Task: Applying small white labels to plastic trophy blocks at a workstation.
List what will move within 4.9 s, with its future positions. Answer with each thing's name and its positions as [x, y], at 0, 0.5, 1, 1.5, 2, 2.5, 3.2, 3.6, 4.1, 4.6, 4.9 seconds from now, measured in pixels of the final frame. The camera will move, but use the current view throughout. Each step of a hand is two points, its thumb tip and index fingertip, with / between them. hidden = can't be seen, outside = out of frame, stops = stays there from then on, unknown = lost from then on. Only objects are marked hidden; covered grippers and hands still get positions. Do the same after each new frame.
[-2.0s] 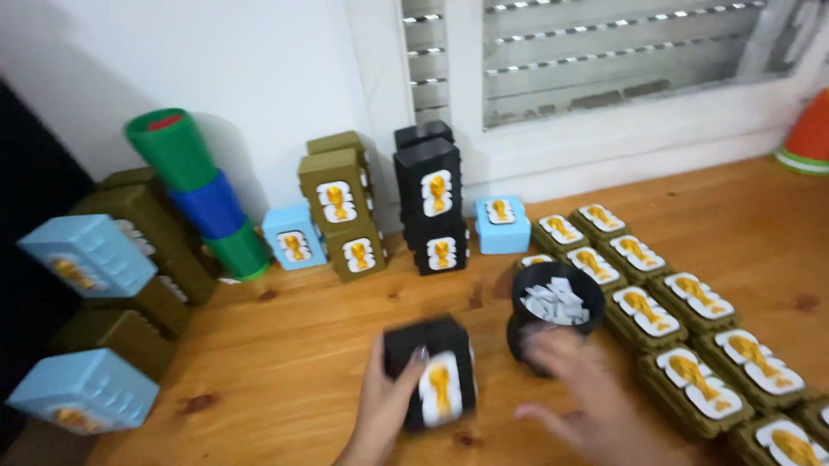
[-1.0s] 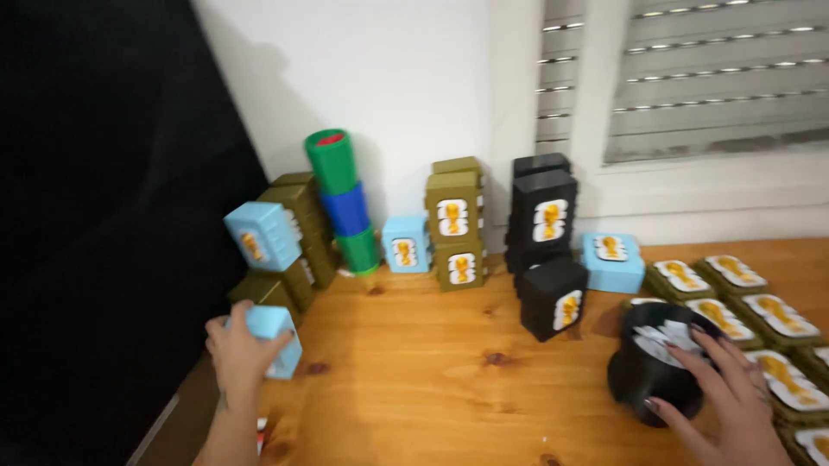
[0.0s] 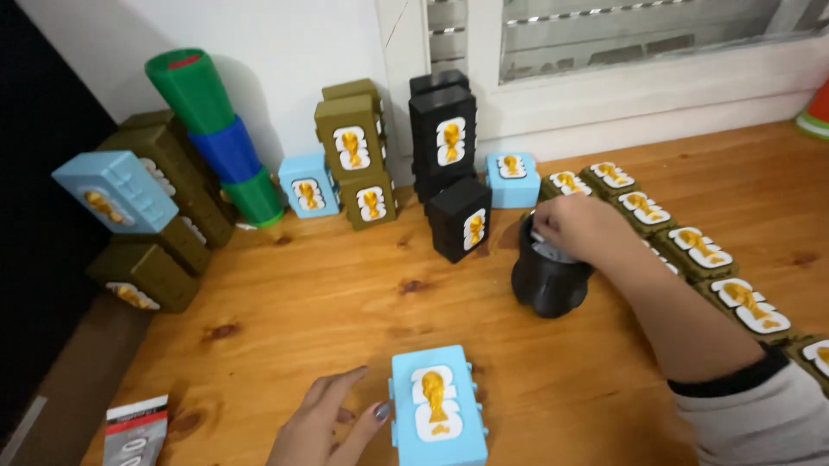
light blue trophy box: [437, 406] [437, 406] [437, 406] [444, 405] [448, 396] [441, 386] [439, 393] [442, 393] [440, 389] stops
small white plastic tab: hidden [515, 391] [510, 444] [482, 369] [478, 376] [477, 377] [478, 383] [480, 387] [484, 385] [477, 378] [475, 381]
left hand: [381, 416]/[363, 379] [473, 428]/[490, 419] [498, 429]/[497, 453] [432, 358]/[434, 337] [442, 370]/[450, 346] [440, 372]/[444, 348] [442, 370]/[447, 350] [448, 379]/[448, 347] [448, 376]/[448, 344] [446, 374]/[445, 347] [440, 376]/[442, 347]
right hand: [547, 229]/[547, 229] [531, 378]/[521, 376] [515, 450]/[521, 464] [482, 363]/[503, 390] [479, 379]/[487, 370] [481, 382]/[449, 356] [485, 389]/[452, 352] [483, 381]/[492, 406] [482, 379]/[499, 405] [481, 378]/[445, 350] [480, 380]/[454, 367]

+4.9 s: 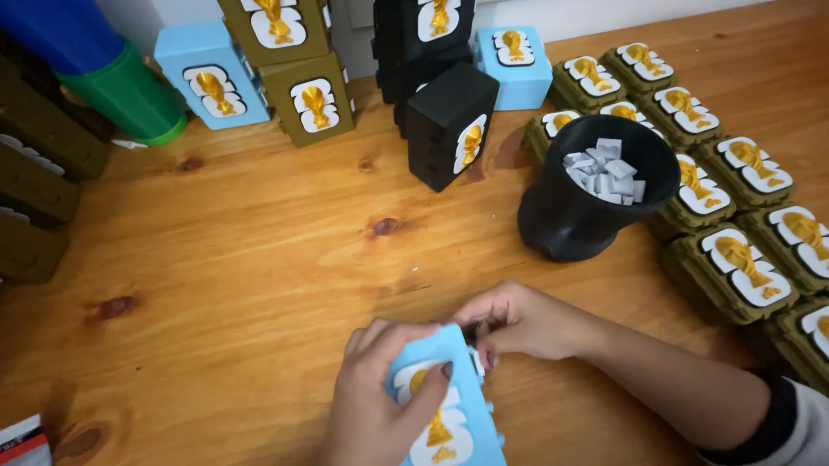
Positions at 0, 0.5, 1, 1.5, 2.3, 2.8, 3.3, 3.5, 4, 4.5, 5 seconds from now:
light blue trophy box: [439, 401] [435, 407] [452, 402] [439, 394] [437, 391] [442, 390] [446, 390] [441, 385] [438, 374] [424, 385] [432, 387]
small white plastic tab: [478, 362] [475, 360] [476, 332] [483, 378] [484, 389] [490, 395] [489, 395] [491, 393] [494, 388] [497, 385] [485, 388]
left hand: [439, 377]/[439, 336] [436, 375]/[436, 333] outside/[446, 317] [461, 463]/[439, 314] [461, 445]/[437, 311] outside/[442, 311] [457, 430]/[445, 304] [439, 393]/[452, 309] [435, 380]/[452, 312] [396, 394]/[427, 307] outside/[431, 303]
right hand: [484, 360]/[449, 345] [483, 361]/[479, 353] [477, 340]/[485, 356] [487, 377]/[505, 398] [490, 396]/[507, 404] [493, 396]/[487, 368] [507, 301]/[407, 295] [491, 315]/[406, 298] [508, 291]/[402, 292] [494, 371]/[494, 338] [501, 392]/[489, 384]

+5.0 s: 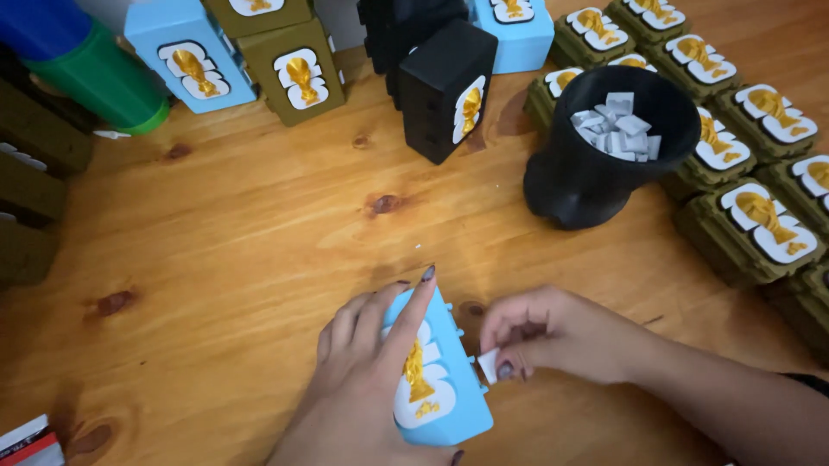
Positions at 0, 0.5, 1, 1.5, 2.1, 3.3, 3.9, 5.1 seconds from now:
light blue trophy box: [434, 368] [433, 365] [440, 359] [439, 359] [447, 365] [438, 378] [454, 380] [462, 379]
small white plastic tab: [488, 366] [486, 369] [494, 365] [491, 360] [491, 372] [491, 379] [504, 396] [512, 384]
left hand: [447, 449]/[429, 282] [454, 436]/[431, 278] [454, 441]/[425, 274] [449, 441]/[423, 272] [446, 433]/[426, 273] [472, 423]/[443, 282] [445, 349]/[473, 293] [488, 442]/[450, 295]
right hand: [506, 370]/[493, 362] [491, 370]/[473, 329] [487, 365]/[466, 322] [489, 363]/[469, 331] [485, 376]/[413, 278] [513, 383]/[523, 395] [518, 387]/[534, 401] [510, 391]/[529, 416]

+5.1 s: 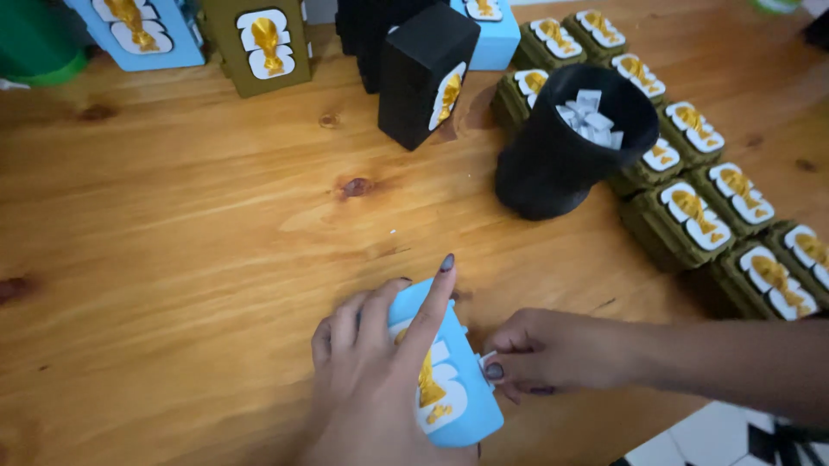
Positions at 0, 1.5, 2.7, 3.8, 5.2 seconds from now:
light blue trophy box: [440, 365] [441, 358] [450, 350] [420, 355] [486, 367]
small white plastic tab: [487, 368] [489, 365] hidden [477, 349] [501, 386]
small white plastic tab: hidden hidden hidden [642, 90] [518, 325]
left hand: [480, 420]/[452, 271] [472, 439]/[449, 268] [438, 311]/[437, 282] [368, 360]/[332, 315] [524, 404]/[472, 293]
right hand: [494, 371]/[513, 393] [534, 314]/[485, 299] [521, 211]/[410, 230] [653, 95]/[646, 102] [524, 324]/[539, 341]

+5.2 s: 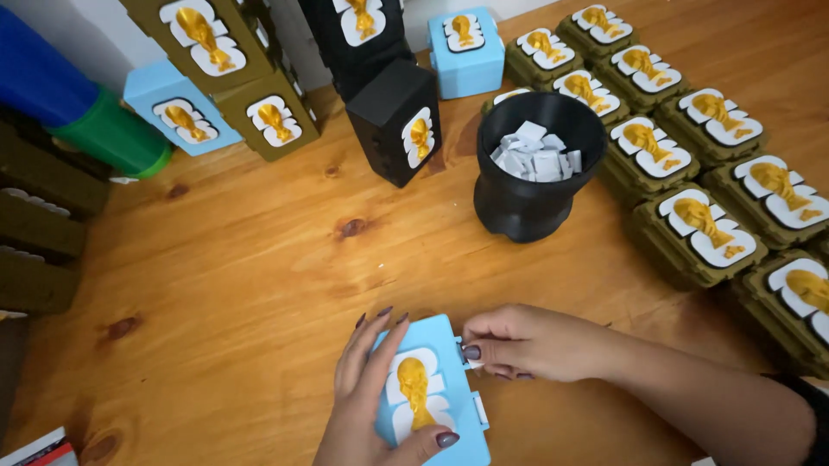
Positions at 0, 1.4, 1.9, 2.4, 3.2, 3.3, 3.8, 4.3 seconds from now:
small white plastic tab: [469, 355] [486, 343] [473, 349] [466, 347] [465, 342] [467, 344] [465, 336] [459, 344]
left hand: [452, 432]/[409, 329] [454, 439]/[410, 333] [451, 439]/[409, 335] [450, 430]/[407, 335] [446, 419]/[407, 332] stops
right hand: [472, 354]/[491, 370] [488, 347]/[505, 369] [477, 352]/[498, 368] [478, 356]/[416, 311] [467, 345]/[487, 359] [467, 341]/[488, 365] [463, 333]/[488, 349] [461, 344]/[489, 360]

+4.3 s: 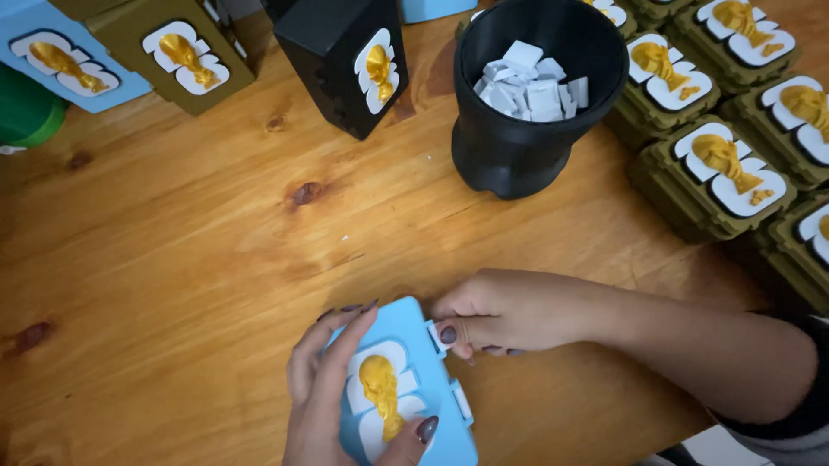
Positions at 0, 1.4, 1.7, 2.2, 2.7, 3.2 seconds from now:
light blue trophy box: [395, 391] [391, 397] [388, 414] [395, 414] [423, 381] outside
small white plastic tab: [462, 401] hidden hidden [490, 441] [492, 412] hidden
small white plastic tab: [440, 338] [449, 380] [457, 386] [452, 379] [474, 356] hidden
left hand: [427, 424]/[378, 319] [394, 390]/[393, 355] [386, 412]/[390, 356] [424, 403]/[422, 388] [429, 379]/[423, 368] [333, 324]/[313, 299]
right hand: [442, 338]/[476, 354] [464, 404]/[389, 333] [466, 389]/[388, 330] [441, 320]/[351, 351] [448, 266]/[365, 275] outside

